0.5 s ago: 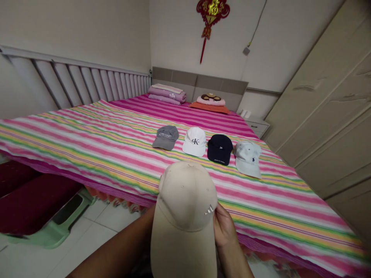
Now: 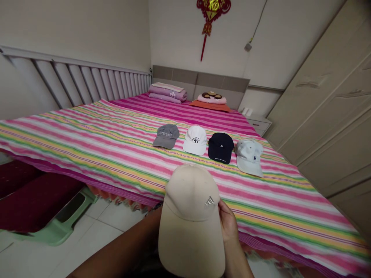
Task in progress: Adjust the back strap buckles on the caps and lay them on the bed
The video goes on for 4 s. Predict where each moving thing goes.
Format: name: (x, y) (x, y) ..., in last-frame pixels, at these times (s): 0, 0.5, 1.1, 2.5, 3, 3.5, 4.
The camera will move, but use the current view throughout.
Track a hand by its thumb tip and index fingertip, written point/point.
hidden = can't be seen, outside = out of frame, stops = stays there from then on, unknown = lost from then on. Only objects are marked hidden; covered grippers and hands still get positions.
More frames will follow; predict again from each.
beige baseball cap: (191, 212) (199, 212) (194, 207) (202, 207) (194, 206) (193, 198) (185, 198)
right hand: (212, 196)/(209, 193) (227, 190)/(216, 190) (231, 189)/(220, 186) (222, 201)/(209, 195) (214, 198)/(200, 195) (214, 192)/(202, 190) (211, 183)/(206, 180)

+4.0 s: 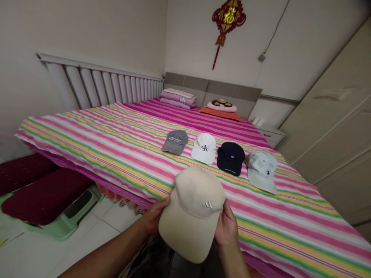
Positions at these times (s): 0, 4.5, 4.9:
beige baseball cap: (194, 210) (152, 134) (152, 134)
left hand: (172, 201)/(181, 200) (144, 166)/(136, 148) (155, 177)/(149, 157)

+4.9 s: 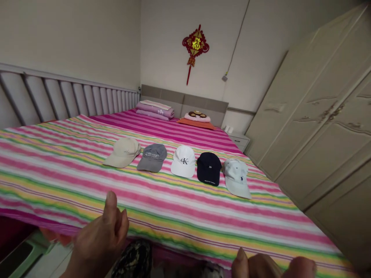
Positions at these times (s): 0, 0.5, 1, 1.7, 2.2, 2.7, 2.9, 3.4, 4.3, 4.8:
light blue baseball cap: (237, 177) (237, 177) (237, 177) (234, 163) (219, 172) (200, 226) (202, 248) outside outside outside
left hand: (122, 214)/(113, 189) (154, 214)/(156, 204) unknown

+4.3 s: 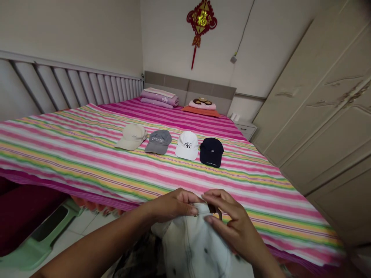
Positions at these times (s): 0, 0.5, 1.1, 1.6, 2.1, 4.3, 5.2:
light blue baseball cap: (194, 243) (187, 249) (186, 248) (191, 251) (154, 211) (134, 163) (134, 163)
navy baseball cap: (212, 152) (212, 152) (212, 152) (212, 152) (212, 152) (180, 199) (194, 250)
left hand: (199, 213)/(208, 212) (198, 217)/(200, 211) (197, 216)/(194, 216) (187, 218)/(185, 217) (150, 163)/(154, 169) (174, 156)/(177, 166) (186, 224)/(193, 217)
right hand: (208, 213)/(200, 197) (205, 210)/(200, 206) (202, 219)/(195, 201) (200, 225)/(204, 232) (183, 200)/(175, 195) (202, 217)/(199, 213) (213, 218)/(212, 222)

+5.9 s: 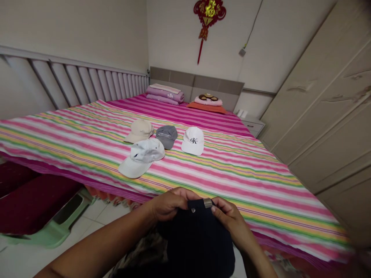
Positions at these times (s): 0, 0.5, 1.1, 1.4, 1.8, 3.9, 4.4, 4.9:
navy baseball cap: (200, 239) (197, 241) (190, 239) (181, 229) (157, 205) (141, 155) stops
white CK baseball cap: (193, 141) (193, 141) (193, 141) (193, 141) (193, 141) (193, 141) (185, 135) (200, 195)
left hand: (187, 212)/(204, 205) (200, 206)/(199, 209) (197, 206)/(193, 206) (182, 187)/(179, 190) (141, 167)/(150, 168) (163, 180)/(168, 175) (164, 175)/(167, 172) (179, 172)/(184, 171)
right hand: (210, 205)/(212, 214) (206, 211)/(206, 213) (207, 207)/(208, 215) (216, 192)/(214, 199) (188, 189)/(183, 180) (190, 143)/(190, 144) (186, 139)/(187, 138) (208, 200)/(204, 193)

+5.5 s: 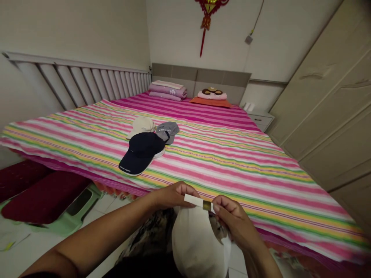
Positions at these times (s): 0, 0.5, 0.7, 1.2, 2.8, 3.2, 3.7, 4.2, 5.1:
white CK baseball cap: (200, 239) (195, 247) (192, 246) (175, 228) (138, 151) (142, 154) (131, 148) (135, 152) (135, 152)
gray baseball cap: (168, 130) (168, 130) (168, 130) (168, 130) (168, 130) (164, 132) (188, 130) (184, 188) (185, 222)
left hand: (196, 207)/(200, 204) (203, 211)/(202, 212) (200, 208)/(198, 209) (177, 183)/(176, 187) (138, 130)/(140, 129) (151, 150)/(152, 140) (157, 144)/(160, 139) (175, 174)/(183, 164) (177, 195)/(191, 188)
right hand: (212, 203)/(214, 212) (208, 207)/(211, 216) (205, 205)/(209, 215) (209, 191)/(209, 201) (173, 138)/(172, 139) (170, 131)/(169, 133) (197, 126)/(202, 127) (212, 201)/(203, 192) (200, 185)/(202, 190)

